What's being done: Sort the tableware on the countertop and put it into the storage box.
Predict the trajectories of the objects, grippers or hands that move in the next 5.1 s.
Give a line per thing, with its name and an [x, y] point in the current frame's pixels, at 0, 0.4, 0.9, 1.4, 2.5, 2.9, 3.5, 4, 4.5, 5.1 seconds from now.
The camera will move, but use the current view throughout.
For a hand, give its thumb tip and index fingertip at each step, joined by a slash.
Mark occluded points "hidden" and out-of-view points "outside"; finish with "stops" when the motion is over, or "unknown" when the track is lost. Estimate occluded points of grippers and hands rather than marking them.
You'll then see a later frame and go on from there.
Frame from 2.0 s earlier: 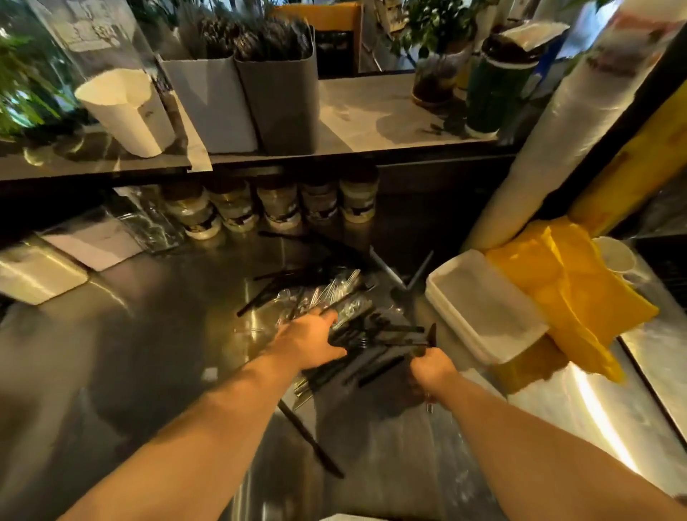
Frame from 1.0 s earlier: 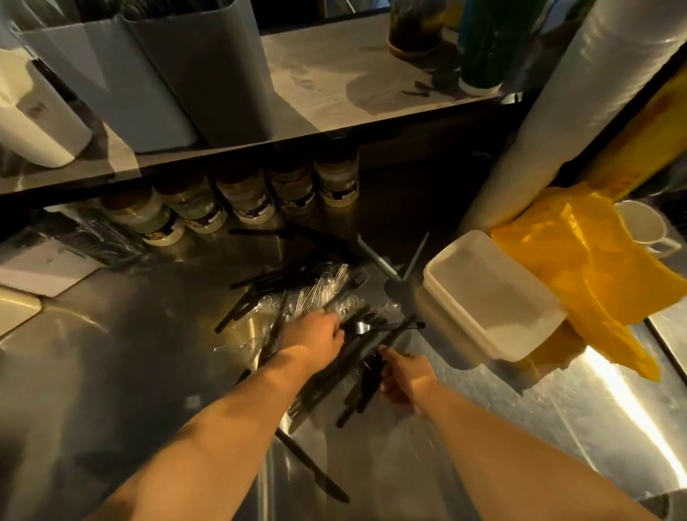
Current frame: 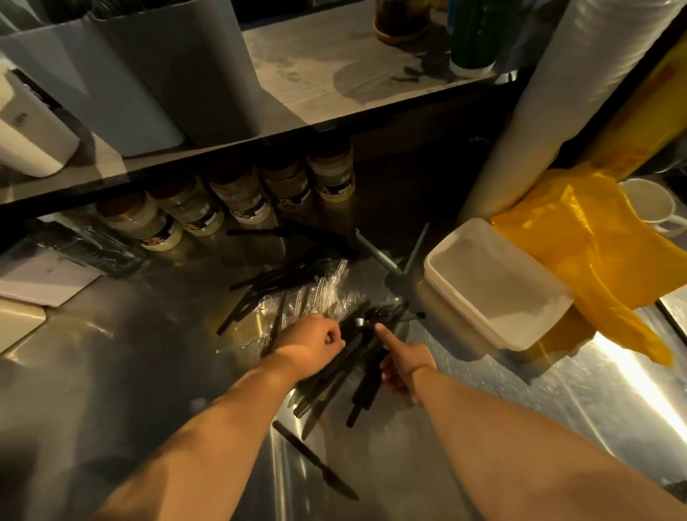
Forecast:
bundle of black plastic cutlery: [346, 360] [360, 357] [360, 361] [347, 351] [338, 361] [355, 350] [369, 349] [371, 342] [358, 344] [350, 351]
black plastic knife: [316, 461] [316, 461] [316, 461] [316, 461] [335, 436] hidden hidden hidden hidden hidden
left hand: [343, 340]/[337, 344] [361, 324]/[363, 310] [360, 333]/[353, 331] [336, 406]/[336, 396] [305, 438]/[316, 427] [340, 360]/[338, 348] [377, 380]/[344, 323] [377, 379]/[357, 328] [367, 359]/[356, 328] [370, 358]/[365, 336]
right hand: [378, 323]/[380, 365] [374, 331]/[380, 364] [376, 330]/[381, 365] [374, 329]/[380, 365] [374, 337]/[380, 369] [389, 323]/[379, 366] [398, 317]/[380, 363] [406, 315]/[383, 360] [424, 325]/[411, 373] [429, 326]/[410, 371]

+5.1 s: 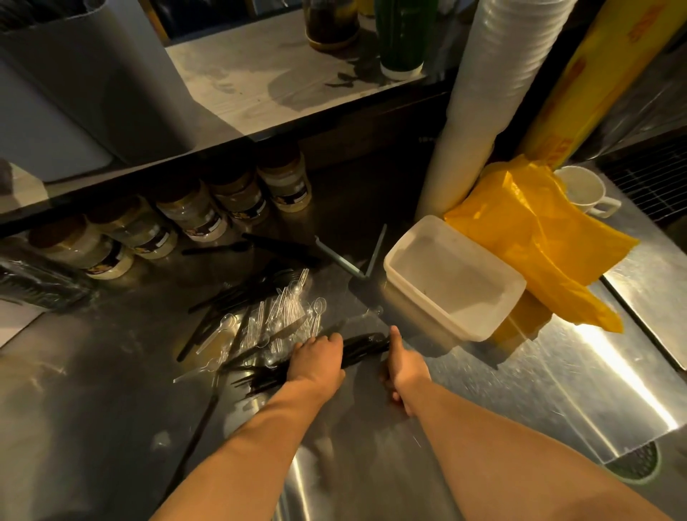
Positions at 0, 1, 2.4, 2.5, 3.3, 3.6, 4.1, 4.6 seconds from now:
bundle of black plastic cutlery: [320, 361] [171, 199] hidden hidden hidden hidden hidden hidden
left hand: [339, 366]/[333, 344] [219, 201]/[191, 182] unknown
right hand: [396, 326]/[382, 374] [264, 260]/[228, 304] unknown

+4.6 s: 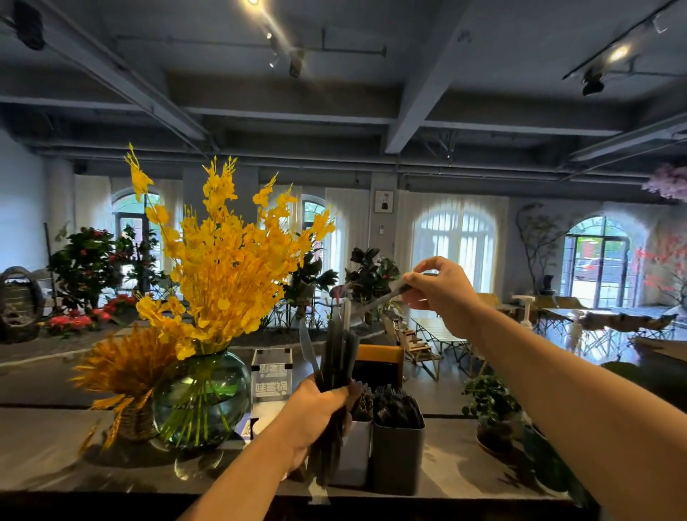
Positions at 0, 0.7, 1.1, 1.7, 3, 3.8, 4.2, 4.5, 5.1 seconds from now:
bundle of black plastic cutlery: [335, 392] [319, 381] [315, 383] [301, 390] [301, 390] [295, 397] [284, 405] [289, 417] [320, 428]
small bunch of black plastic forks: [386, 298] [384, 406] [382, 488] [402, 460] [368, 469] [382, 475] [390, 478] [406, 433] [393, 500]
left hand: [359, 387]/[353, 394] [341, 362]/[341, 384] [345, 371]/[337, 393] [314, 358]/[318, 377] [312, 363]/[318, 375] [310, 382]/[314, 392] [294, 380]/[294, 393] [300, 394]/[300, 410] [347, 394]/[342, 418]
right hand: [406, 279]/[413, 274] [319, 405]/[340, 400] [325, 399]/[337, 418] [384, 391]/[396, 392] [354, 382]/[355, 389] [311, 431]/[321, 414] [350, 413]/[364, 413] [411, 376]/[395, 376] [330, 428]/[337, 429]

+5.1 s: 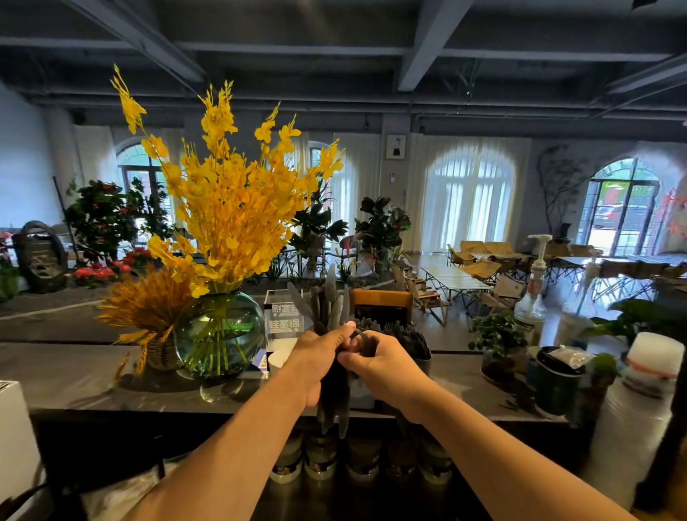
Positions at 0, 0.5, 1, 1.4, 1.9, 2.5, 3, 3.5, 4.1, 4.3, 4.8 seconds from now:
bundle of black plastic cutlery: [331, 354] [317, 340] [316, 331] [323, 335] [339, 329] [336, 332] [336, 333] [352, 341] [344, 331] [346, 331] [354, 345]
small bunch of black plastic forks: [399, 414] [384, 427] [356, 438] [419, 325] [406, 309] [401, 321] [399, 332] [399, 332] [399, 332] [399, 332] hidden
left hand: [356, 324]/[351, 346] [331, 314]/[336, 329] [335, 318]/[333, 325] [345, 322]/[341, 321] [357, 323]/[357, 321] [353, 322]/[351, 323] [354, 324]/[352, 325] [366, 323]/[373, 324] [353, 311]/[355, 316] [358, 317]/[359, 322] [371, 346]/[381, 340]
right hand: [340, 354]/[347, 355] [343, 361]/[353, 379] [340, 356]/[332, 379] [428, 279]/[423, 292] [409, 275]/[408, 304] [394, 300]/[396, 309] [392, 303]/[385, 294] [385, 309]/[394, 296] [371, 332]/[332, 339] [378, 337]/[343, 338] [357, 319]/[349, 333]

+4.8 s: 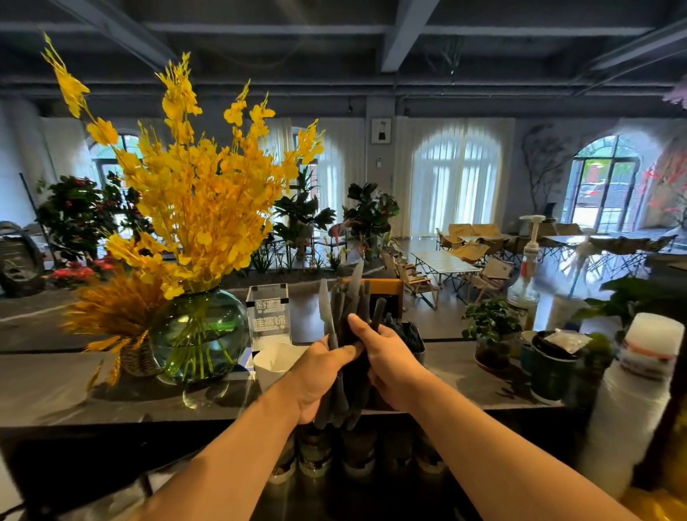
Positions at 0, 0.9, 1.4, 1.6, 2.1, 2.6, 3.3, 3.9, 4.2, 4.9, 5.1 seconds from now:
bundle of black plastic cutlery: [341, 344] [327, 348] [323, 345] [318, 342] [309, 342] [324, 358] [313, 349] [315, 364] [325, 361] stops
small bunch of black plastic knives: [376, 328] [387, 353] [383, 355] [381, 353] [394, 350] [374, 352] [395, 338] [373, 358] [376, 356] [388, 353] [381, 354]
left hand: [360, 345]/[371, 337] [348, 349]/[363, 348] [346, 348]/[362, 345] [341, 344]/[353, 337] [332, 344]/[346, 338] [349, 359]/[362, 368] [334, 347]/[348, 351] [339, 337]/[348, 349] [350, 337]/[361, 354] [339, 336]/[356, 355] [344, 335]/[358, 353]
right hand: [343, 316]/[336, 330] [361, 311]/[360, 328] [354, 322]/[338, 338] [370, 318]/[354, 322] [390, 310]/[386, 323] [336, 334]/[347, 340] [386, 310]/[384, 315] [336, 334]/[346, 342] [349, 329]/[350, 336] [357, 328]/[357, 333] [351, 329]/[352, 336]

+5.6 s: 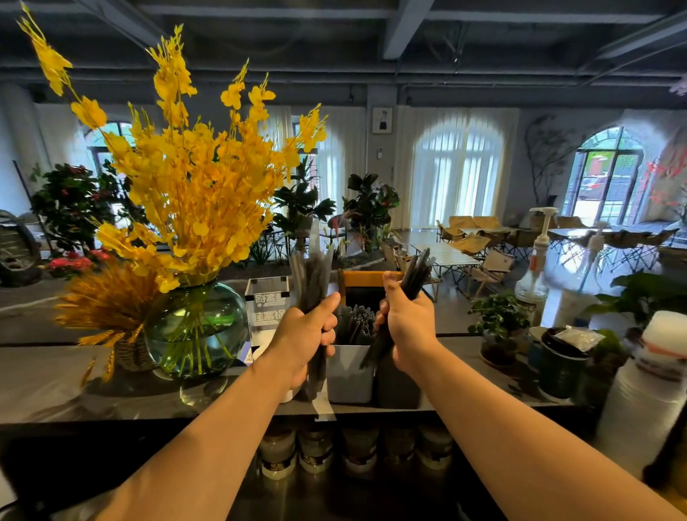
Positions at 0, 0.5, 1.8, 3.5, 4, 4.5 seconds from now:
bundle of black plastic cutlery: [312, 306] [324, 271] [345, 325] stops
small bunch of black plastic knives: [399, 306] [367, 273] [355, 324] stops
left hand: [339, 296]/[334, 317] [344, 263]/[345, 277] [329, 278]/[335, 284] unknown
right hand: [386, 275]/[387, 292] [350, 270]/[348, 274] [369, 269]/[356, 264] [318, 312]/[324, 291] [340, 310]/[342, 306] [353, 403]/[362, 417]

